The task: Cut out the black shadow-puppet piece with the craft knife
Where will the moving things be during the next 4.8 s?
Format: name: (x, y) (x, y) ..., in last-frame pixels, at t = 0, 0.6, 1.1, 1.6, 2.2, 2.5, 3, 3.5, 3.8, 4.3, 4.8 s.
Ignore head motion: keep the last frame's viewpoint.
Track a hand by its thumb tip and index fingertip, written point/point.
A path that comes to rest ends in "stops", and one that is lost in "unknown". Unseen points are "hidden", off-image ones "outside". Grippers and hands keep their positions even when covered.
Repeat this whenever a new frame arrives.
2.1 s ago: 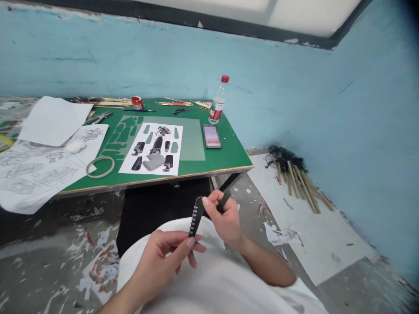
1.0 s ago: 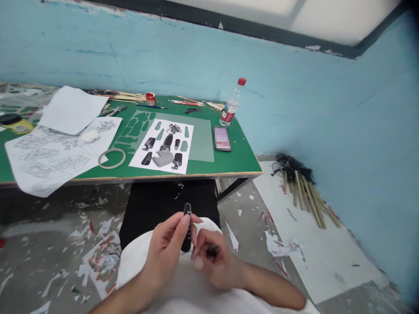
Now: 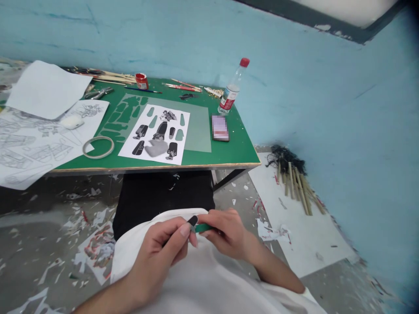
black shadow-puppet piece: (181, 232) (183, 229) (182, 227) (184, 232) (182, 232) (182, 234) (179, 236) (180, 244) (179, 244) (179, 243) (176, 239)
green craft knife: (207, 229) (207, 226) (207, 222) (212, 227) (210, 225) (236, 209) (213, 237) (213, 239) (213, 241) (212, 241) (240, 216)
left hand: (189, 222)/(192, 249) (190, 221)/(191, 249) (189, 219)/(192, 246) (190, 225)/(192, 253) (186, 226)/(190, 254) (186, 227)/(189, 257) (191, 232)/(193, 249) (199, 243)/(202, 258) (197, 241)/(201, 257) (195, 240)/(198, 259) (190, 235)/(193, 253)
right hand: (202, 233)/(192, 222) (202, 228)/(194, 220) (203, 223)/(197, 217) (207, 231)/(199, 219) (208, 230)/(198, 218) (224, 209)/(216, 203) (213, 241)/(200, 226) (216, 244)/(201, 227) (216, 245)/(201, 229) (216, 244)/(200, 227) (230, 217)/(219, 207)

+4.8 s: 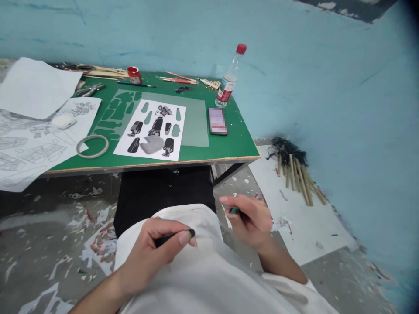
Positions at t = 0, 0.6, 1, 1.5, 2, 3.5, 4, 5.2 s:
black shadow-puppet piece: (172, 236) (172, 241) (171, 243) (168, 238) (169, 241) (170, 248) (170, 247) (178, 236)
green craft knife: (236, 211) (211, 237) (210, 237) (218, 210) (205, 238) (207, 241) (208, 241) (212, 210)
left hand: (186, 233)/(191, 249) (188, 239)/(193, 253) (189, 240)/(194, 256) (183, 233)/(188, 248) (183, 239)/(187, 254) (189, 244)/(195, 262) (190, 246)/(195, 263) (194, 231)/(198, 237)
right hand: (226, 213)/(216, 202) (211, 242)/(196, 226) (210, 243)/(195, 229) (227, 220)/(207, 194) (213, 242)/(193, 226) (214, 246)/(194, 232) (214, 246)/(195, 232) (197, 223)/(203, 227)

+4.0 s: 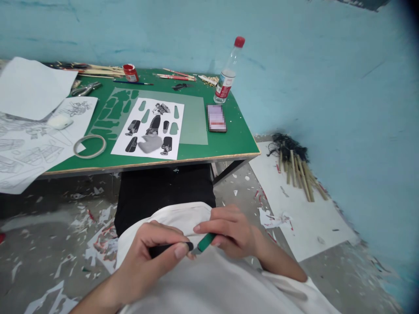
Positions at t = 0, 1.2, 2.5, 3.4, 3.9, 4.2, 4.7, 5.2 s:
black shadow-puppet piece: (169, 247) (177, 235) (182, 228) (181, 224) (180, 228) stops
green craft knife: (208, 240) (212, 209) (223, 207) (213, 217) (203, 223) stops
left hand: (188, 245)/(194, 262) (194, 230)/(198, 236) (180, 231)/(188, 244) (186, 216)/(188, 236) (185, 220)/(184, 243) (185, 220)/(184, 244) stops
right hand: (213, 245)/(194, 231) (196, 222)/(202, 226) (209, 215)/(215, 225) (214, 220)/(202, 214) (205, 228)/(198, 224) (204, 228)/(197, 225) (204, 229)/(199, 228) (206, 228)/(200, 224)

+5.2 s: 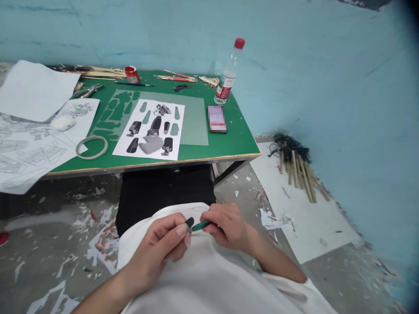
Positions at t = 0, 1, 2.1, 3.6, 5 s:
green craft knife: (204, 225) (204, 226) (205, 227) (216, 208) (219, 208)
left hand: (185, 222)/(183, 247) (186, 222)/(187, 245) (185, 223)/(186, 247) (195, 223)/(197, 240) (189, 220)/(188, 241)
right hand: (206, 228)/(200, 224) (206, 229)/(200, 227) (209, 232)/(202, 228) (200, 216)/(201, 222) (204, 211)/(201, 218)

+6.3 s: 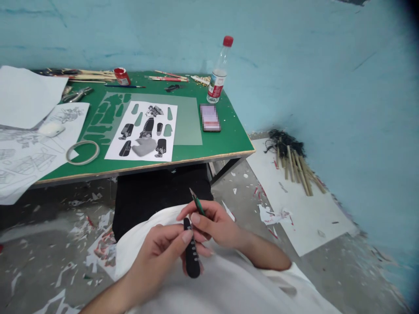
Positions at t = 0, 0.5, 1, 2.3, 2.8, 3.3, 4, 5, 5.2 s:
black shadow-puppet piece: (191, 248) (181, 248) (180, 251) (186, 254) (188, 239) (188, 229) (184, 228) (178, 244) (176, 248)
green craft knife: (199, 208) (199, 226) (197, 227) (202, 208) (213, 206) (219, 205) (223, 207) (197, 223) (195, 227)
left hand: (192, 230)/(202, 245) (180, 223)/(187, 248) (180, 227)/(186, 253) (189, 229)/(194, 254) (186, 229)/(189, 256) (176, 226)/(178, 256) (168, 219)/(166, 250) (179, 226)/(187, 244) (175, 230)/(184, 250)
right hand: (191, 214)/(179, 222) (200, 232)/(189, 226) (197, 233)/(189, 227) (184, 224)/(192, 225) (197, 211)/(202, 221) (203, 210)/(205, 219) (208, 211)/(202, 222) (197, 231)/(187, 224) (194, 234)/(185, 226)

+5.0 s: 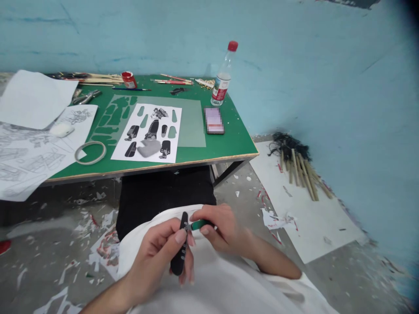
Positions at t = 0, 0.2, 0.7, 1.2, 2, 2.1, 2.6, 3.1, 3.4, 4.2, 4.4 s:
black shadow-puppet piece: (181, 245) (179, 249) (178, 251) (178, 253) (175, 234) (175, 236) (172, 238) (173, 243) (174, 242) (173, 242) (172, 222)
green craft knife: (200, 224) (198, 228) (198, 229) (199, 230) (197, 216) (196, 220) (197, 217) (195, 223) (195, 224) (197, 226) (203, 199)
left hand: (183, 227)/(190, 246) (179, 231)/(187, 251) (180, 233)/(186, 254) (179, 236)/(186, 256) (180, 215)/(180, 236) (180, 218)/(181, 239) (176, 220)/(178, 242) (177, 222)/(182, 243) (176, 223)/(181, 245) (176, 222)/(177, 248) (178, 213)/(173, 239)
right hand: (200, 232)/(190, 226) (197, 235)/(188, 228) (196, 236)/(189, 229) (199, 238)/(190, 228) (193, 220)/(187, 225) (192, 224)/(185, 226) (201, 222)/(189, 214) (193, 226)/(183, 224) (193, 230)/(182, 225) (194, 231)/(184, 227) (196, 208)/(189, 209)

